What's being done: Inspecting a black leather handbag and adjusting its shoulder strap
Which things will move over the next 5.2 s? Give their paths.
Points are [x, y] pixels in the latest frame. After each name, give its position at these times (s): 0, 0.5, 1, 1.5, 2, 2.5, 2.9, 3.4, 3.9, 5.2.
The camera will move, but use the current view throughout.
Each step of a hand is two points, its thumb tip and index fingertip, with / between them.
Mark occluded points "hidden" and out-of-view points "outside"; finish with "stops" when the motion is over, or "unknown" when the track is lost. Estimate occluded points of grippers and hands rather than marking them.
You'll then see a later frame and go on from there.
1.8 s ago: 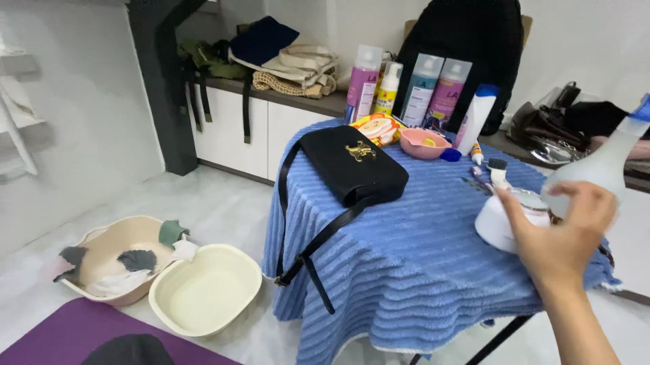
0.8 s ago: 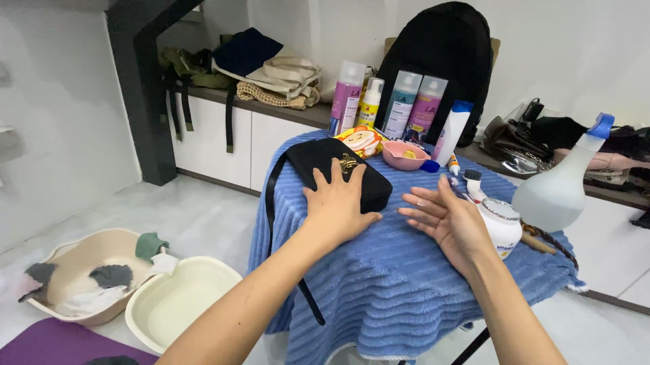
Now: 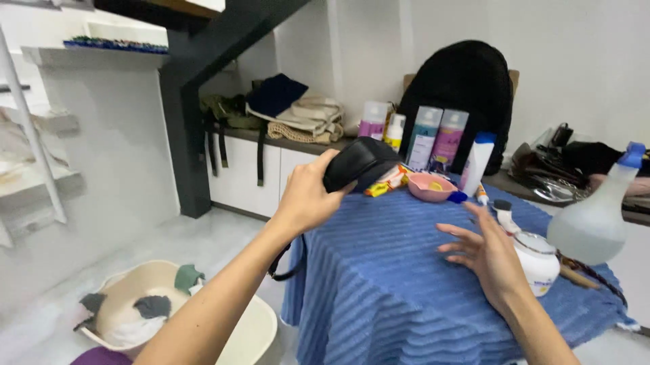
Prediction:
black leather handbag with shoulder strap: [361, 165] [406, 211] [403, 213] [401, 211] [407, 207] [402, 202] [395, 194] [398, 198] [403, 200] [401, 212]
left hand: [351, 184]/[346, 164] [382, 230]/[379, 209] [382, 233]/[381, 209] [380, 231]/[383, 201] [380, 230]/[381, 191] [374, 223]/[372, 192] [366, 223]/[367, 196] [374, 226]/[376, 196] [367, 232]/[362, 218] [374, 236]/[361, 216]
right hand: [481, 211]/[461, 203] [447, 245]/[489, 193] [426, 232]/[475, 183] [362, 247]/[409, 179] [330, 244]/[371, 168] [330, 250]/[341, 194] [319, 239]/[331, 201] [335, 228]/[346, 183] [342, 215]/[385, 154] [433, 173]/[474, 170]

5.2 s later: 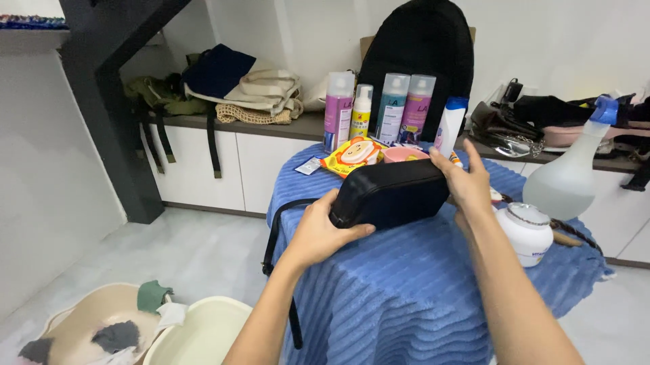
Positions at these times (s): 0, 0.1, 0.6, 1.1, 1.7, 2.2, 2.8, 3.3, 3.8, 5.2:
left hand: [372, 229]/[353, 207] [375, 231]/[356, 207] [367, 222]/[352, 199] [365, 215]/[348, 201] [368, 221]/[355, 198] [361, 223]/[351, 202] [361, 228]/[349, 203] [360, 224]/[348, 202] [359, 222]/[349, 206] [359, 228]/[342, 201]
right hand: [422, 149]/[459, 139] [433, 148]/[458, 145] [434, 180]/[435, 180] [475, 149]/[441, 159] [393, 190]/[405, 160] [405, 180]/[412, 160] [423, 181]/[434, 163] [415, 177]/[420, 163] [324, 223]/[338, 168] [318, 229]/[313, 185]

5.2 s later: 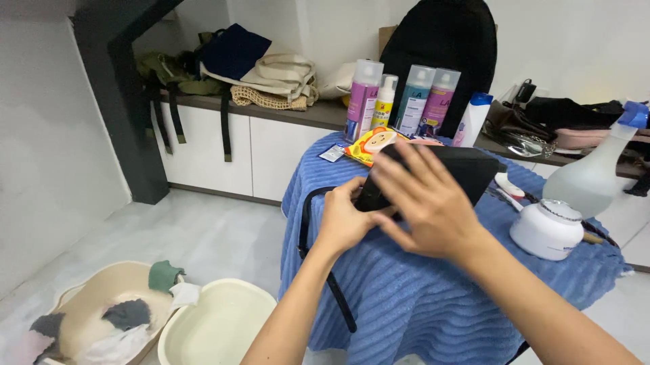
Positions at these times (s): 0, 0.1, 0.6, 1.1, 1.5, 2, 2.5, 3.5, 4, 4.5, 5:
black leather handbag with shoulder strap: [432, 179] [429, 176] [419, 184] [409, 179] [417, 180] [411, 184] [408, 188] [398, 190] stops
left hand: [400, 217]/[382, 190] [387, 207]/[379, 187] [389, 223]/[390, 215] [390, 217]/[389, 218] [385, 159]/[387, 210] [378, 161]/[363, 162] [370, 167]/[362, 163] stops
right hand: [370, 216]/[371, 172] [367, 227]/[358, 196] [394, 234]/[383, 200] [387, 178]/[387, 160] [480, 156]/[469, 157] [394, 192]/[405, 178] [390, 219]/[380, 188] [414, 176]/[411, 194] [387, 202]/[390, 181] [376, 197]/[394, 173] [409, 181]/[424, 166]

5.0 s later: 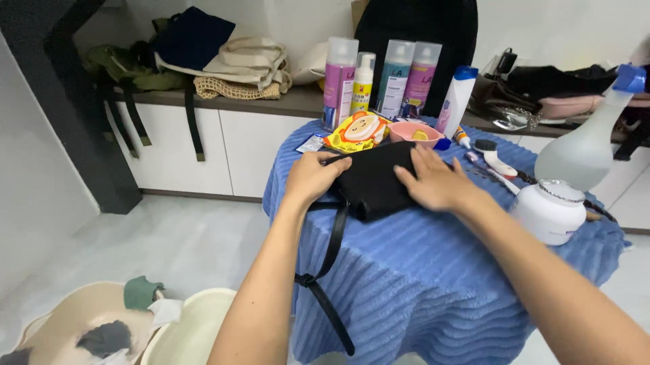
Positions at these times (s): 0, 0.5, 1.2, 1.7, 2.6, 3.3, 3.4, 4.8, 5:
black leather handbag with shoulder strap: [388, 180] [391, 181] [389, 181] [396, 187] [396, 188] [390, 183] [388, 188] [390, 201] [396, 196]
left hand: [349, 162]/[342, 159] [347, 154]/[343, 157] [375, 183]/[360, 158] [422, 181]/[395, 153] [429, 152]/[389, 151] [453, 109]/[439, 131] [392, 104]/[404, 102] [392, 145]/[386, 154] [359, 130]/[381, 148]
right hand: [397, 170]/[412, 151] [372, 150]/[394, 135] [388, 152]/[393, 134] [407, 136]/[400, 152] [414, 120]/[398, 117] [459, 132]/[440, 132] [431, 159]/[424, 141] [396, 146]/[394, 150] [399, 150]/[390, 153]

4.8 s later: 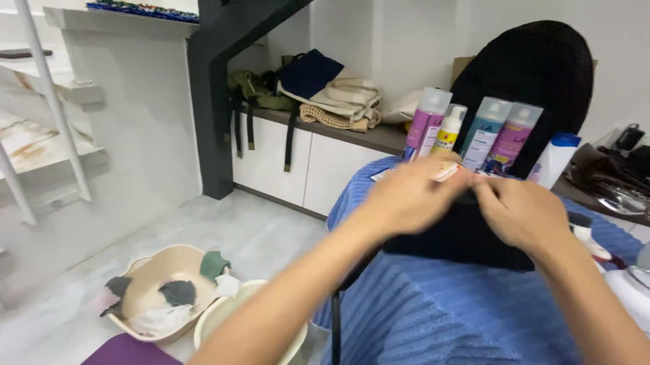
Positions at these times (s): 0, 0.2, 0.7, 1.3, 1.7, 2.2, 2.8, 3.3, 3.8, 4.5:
black leather handbag with shoulder strap: [457, 231] [464, 230] [474, 230] [476, 229] [500, 210] [559, 225] [584, 213] [593, 224] [559, 213] [448, 184]
left hand: [470, 173]/[463, 185] [440, 159]/[458, 181] [476, 152]/[458, 178] [411, 149]/[441, 149] [427, 204]/[439, 191] [591, 215]/[580, 190] [619, 213]/[591, 184] [616, 228]/[586, 199] [562, 203]/[550, 193] [406, 195]/[395, 154]
right hand: [475, 182]/[472, 188] [477, 186]/[467, 189] [455, 192]/[448, 205] [438, 179]/[443, 208] [550, 136]/[517, 159] [539, 159]/[555, 176] [618, 159]/[589, 158] [595, 151]/[576, 173] [540, 191]/[578, 167] [513, 172]/[487, 175]

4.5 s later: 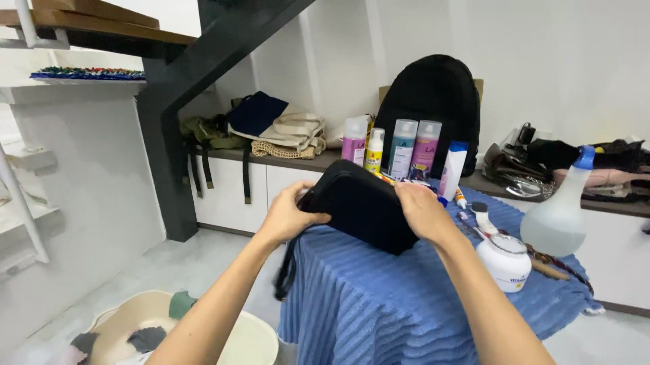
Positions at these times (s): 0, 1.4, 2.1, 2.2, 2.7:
black leather handbag with shoulder strap: [362, 207] [409, 154] [401, 219] [399, 220] [400, 205]
left hand: [330, 221]/[319, 188] [398, 137]/[385, 122] [474, 204]/[495, 189] [440, 209]/[464, 196] [415, 128]/[412, 145]
right hand: [404, 192]/[391, 195] [406, 151]/[431, 111] [398, 216]/[409, 197] [395, 215]/[403, 202] [390, 243]/[396, 227]

